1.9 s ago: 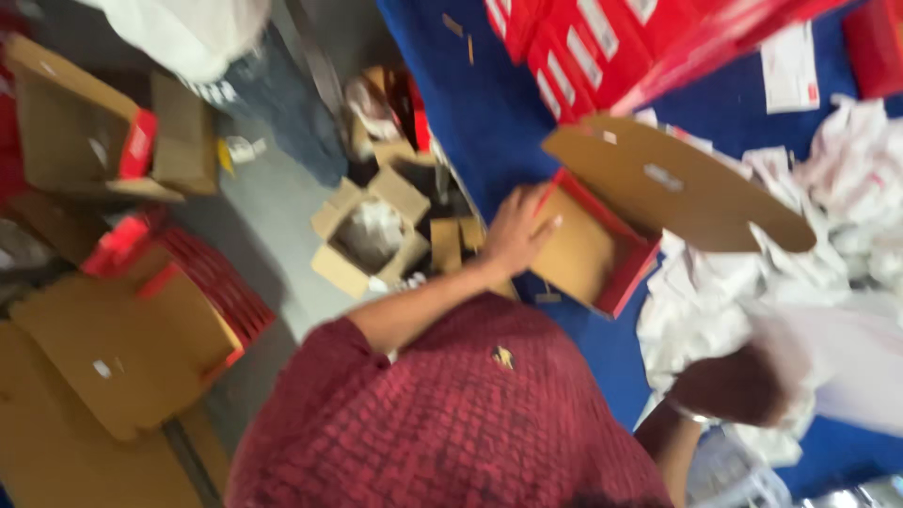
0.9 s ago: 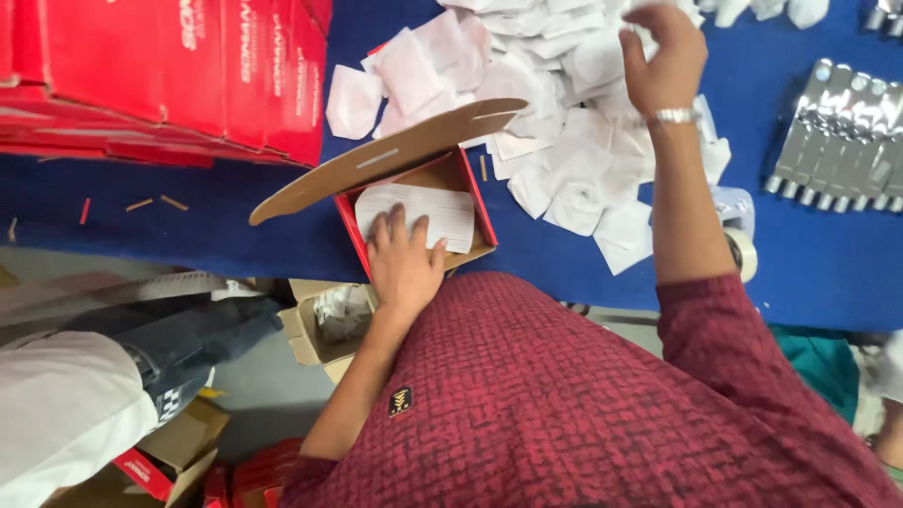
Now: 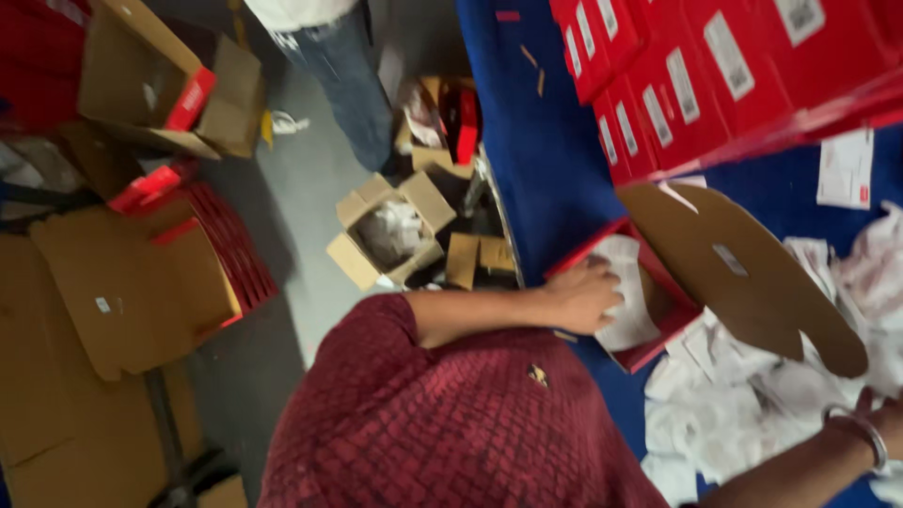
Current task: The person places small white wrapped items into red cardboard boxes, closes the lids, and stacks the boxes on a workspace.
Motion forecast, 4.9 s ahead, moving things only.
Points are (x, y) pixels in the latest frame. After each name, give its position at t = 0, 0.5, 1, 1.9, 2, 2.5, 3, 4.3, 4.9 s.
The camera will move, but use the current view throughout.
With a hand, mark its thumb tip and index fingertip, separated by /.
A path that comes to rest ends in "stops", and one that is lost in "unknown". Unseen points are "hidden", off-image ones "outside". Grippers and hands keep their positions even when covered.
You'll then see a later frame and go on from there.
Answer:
red cardboard box with lid: (628, 294) (629, 321) (622, 322) (615, 323) (615, 323) (614, 322) (618, 352) (642, 295) (634, 295)
white printed paper leaflet: (621, 292) (627, 325) (621, 341) (612, 342) (615, 350) (615, 356) (614, 384) hidden hidden
small white pouch: hidden (698, 382) (635, 321) (631, 324) (631, 324) (629, 325) (634, 354) hidden hidden
left hand: (608, 329)/(613, 311) (615, 351)/(610, 339) (604, 352)/(616, 333) (594, 364)/(614, 344) (594, 363)/(612, 343) (592, 361)/(608, 342) (596, 376)/(614, 359) (606, 322)/(611, 308) (599, 316)/(590, 309)
right hand: (882, 363)/(889, 367) (714, 410)/(718, 411) (669, 389)/(676, 361) outside outside outside outside (631, 278)/(690, 256) (628, 287)/(664, 247)

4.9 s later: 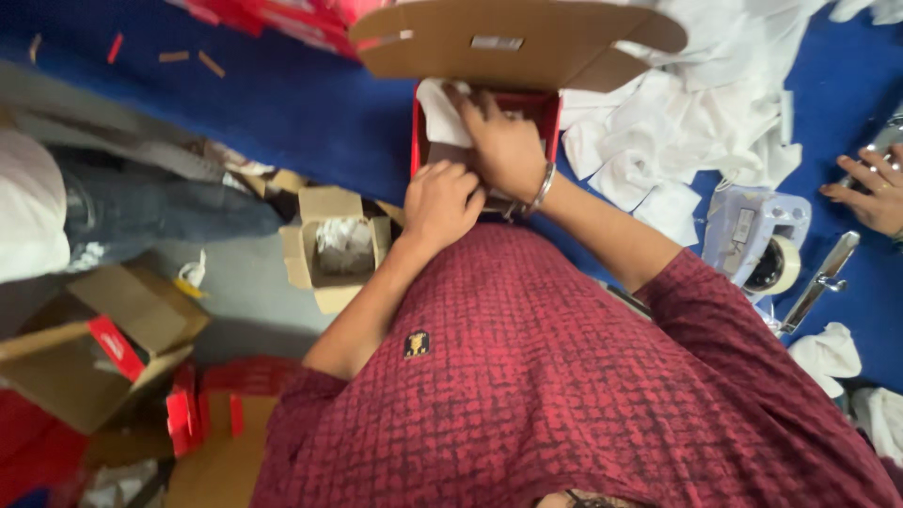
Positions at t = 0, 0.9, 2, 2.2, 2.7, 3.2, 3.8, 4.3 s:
red cardboard box with lid: (487, 141) (508, 143) (495, 184) (492, 181) (503, 184) (511, 168) (470, 152) (438, 135)
white cloth-wrapped item with red logo: (447, 116) (463, 176) (452, 207) (450, 218) stops
left hand: (482, 191)/(471, 191) (544, 207)/(526, 197) (526, 198)/(520, 177) (438, 174)/(430, 161) (434, 195)/(419, 177) (438, 183)/(404, 166) (402, 170)/(383, 156) (381, 148)/(363, 135)
right hand: (476, 141)/(454, 82) (527, 240)/(529, 214) (538, 168)/(538, 155) (597, 132)/(612, 128) (561, 180)/(574, 152) (580, 140)/(590, 118) (558, 145)/(559, 126) (513, 149)/(514, 131)

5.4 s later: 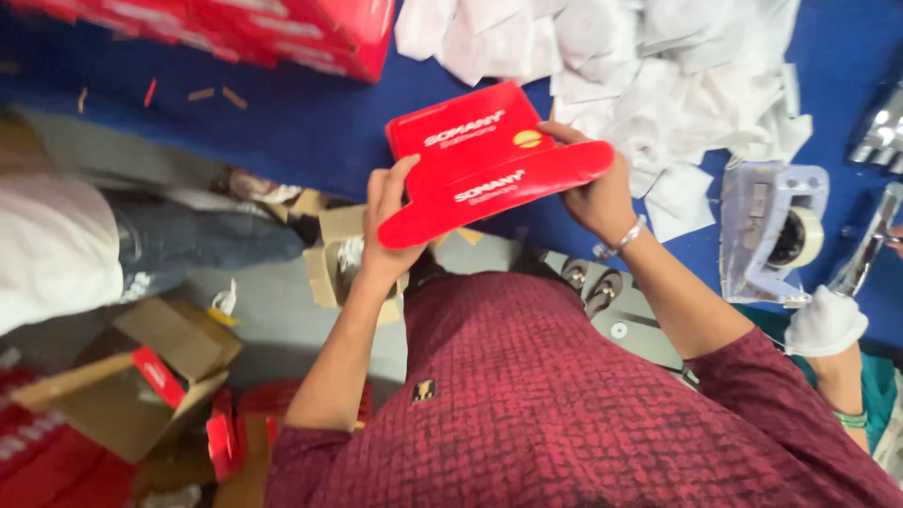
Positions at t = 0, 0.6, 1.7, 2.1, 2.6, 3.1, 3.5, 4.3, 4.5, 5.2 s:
red cardboard box with lid: (477, 158) (483, 166) (504, 180) (499, 210) (502, 213) (500, 223) (499, 232) (486, 209) (479, 184) (512, 187)
left hand: (449, 212)/(414, 152) (416, 155)/(405, 135) (445, 160)/(432, 151) (401, 218)/(385, 199) (422, 239)/(417, 205) (424, 257)/(423, 220) (423, 263)/(424, 230) (416, 256)/(412, 222) (424, 255)/(411, 214) (497, 228)/(468, 154)
right hand: (553, 166)/(542, 130) (553, 125)/(557, 98) (605, 144)/(604, 125) (620, 168)/(621, 148) (607, 178)/(607, 160) (605, 185)/(607, 166) (604, 192)/(606, 175) (588, 186)/(590, 172) (575, 185)/(575, 168) (607, 248)/(616, 236)

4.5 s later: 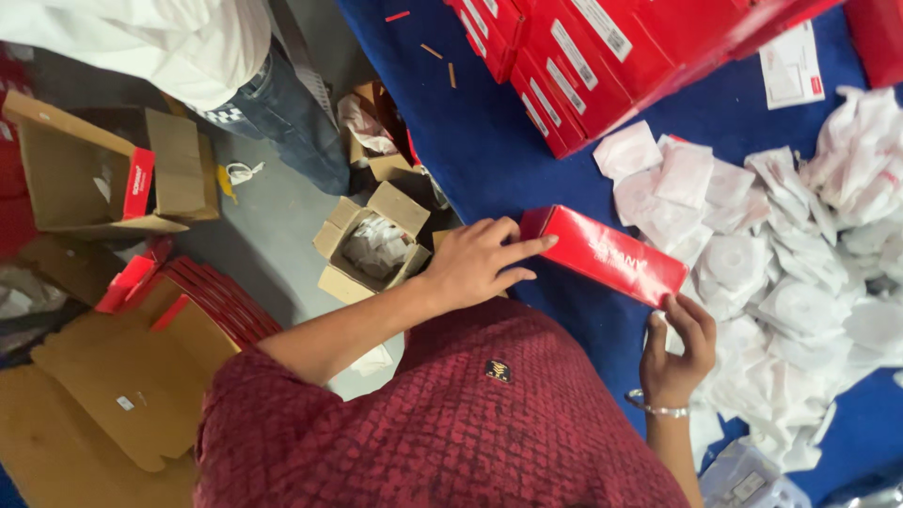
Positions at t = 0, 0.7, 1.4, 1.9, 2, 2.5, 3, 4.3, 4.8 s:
red cardboard box with lid: (604, 257) (627, 265) stops
strip of clear tape: hidden hidden outside outside outside (683, 458) (626, 345) (623, 368) (626, 369)
left hand: (534, 273)/(551, 239) (583, 296)/(608, 233) (629, 504)/outside (619, 499)/outside (622, 489)/outside (680, 453)/(682, 451) (622, 340)/(627, 322) (616, 369)/(620, 362) (618, 382)/(617, 374)
right hand: (656, 309)/(667, 297) (646, 370)/(659, 366) outside outside outside (679, 469)/(665, 465) (622, 357)/(618, 359) (634, 373)/(620, 381) (640, 380)/(628, 391)

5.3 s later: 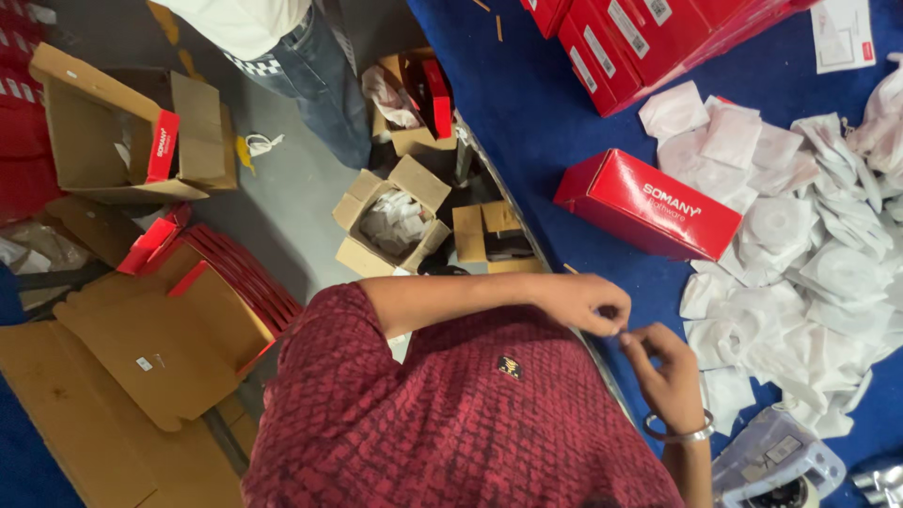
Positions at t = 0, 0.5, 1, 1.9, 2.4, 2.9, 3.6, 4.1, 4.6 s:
red cardboard box with lid: (649, 206) (649, 206) (649, 206) (649, 206) (649, 206) (649, 206) (649, 206) (649, 206) (655, 184)
strip of clear tape: (624, 332) (625, 313) (630, 310) (647, 289) (678, 227) (683, 207) (634, 209) (618, 198) (618, 197)
left hand: (614, 333)/(615, 325) (618, 310)/(624, 303) (625, 307)/(634, 306) (641, 279)/(648, 271) (656, 218)/(657, 211) (655, 207)/(665, 200) (649, 195)/(654, 189) (631, 180)/(640, 163) (641, 179)/(653, 171)
right hand: (622, 339)/(624, 342) (629, 324)/(632, 322) (625, 320)/(632, 316) (649, 298)/(637, 289) (700, 249)/(733, 236) (659, 240)/(674, 239) (617, 222)/(622, 225) (613, 210)/(645, 211) (612, 210)/(637, 220)

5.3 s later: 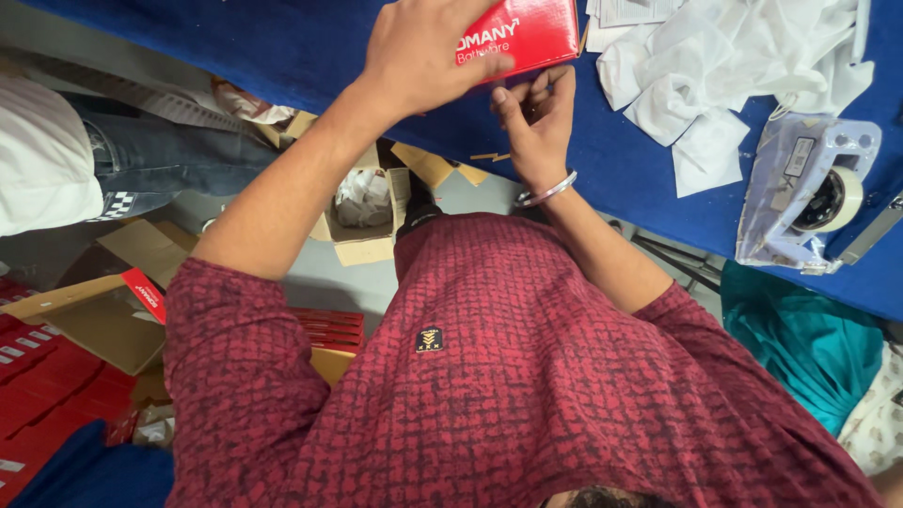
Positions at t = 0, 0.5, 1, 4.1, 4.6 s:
red cardboard box with lid: (494, 40) (485, 55) (471, 58) hidden hidden
right hand: (500, 91)/(536, 86) (496, 89)/(537, 92) (521, 109)/(559, 104) unknown

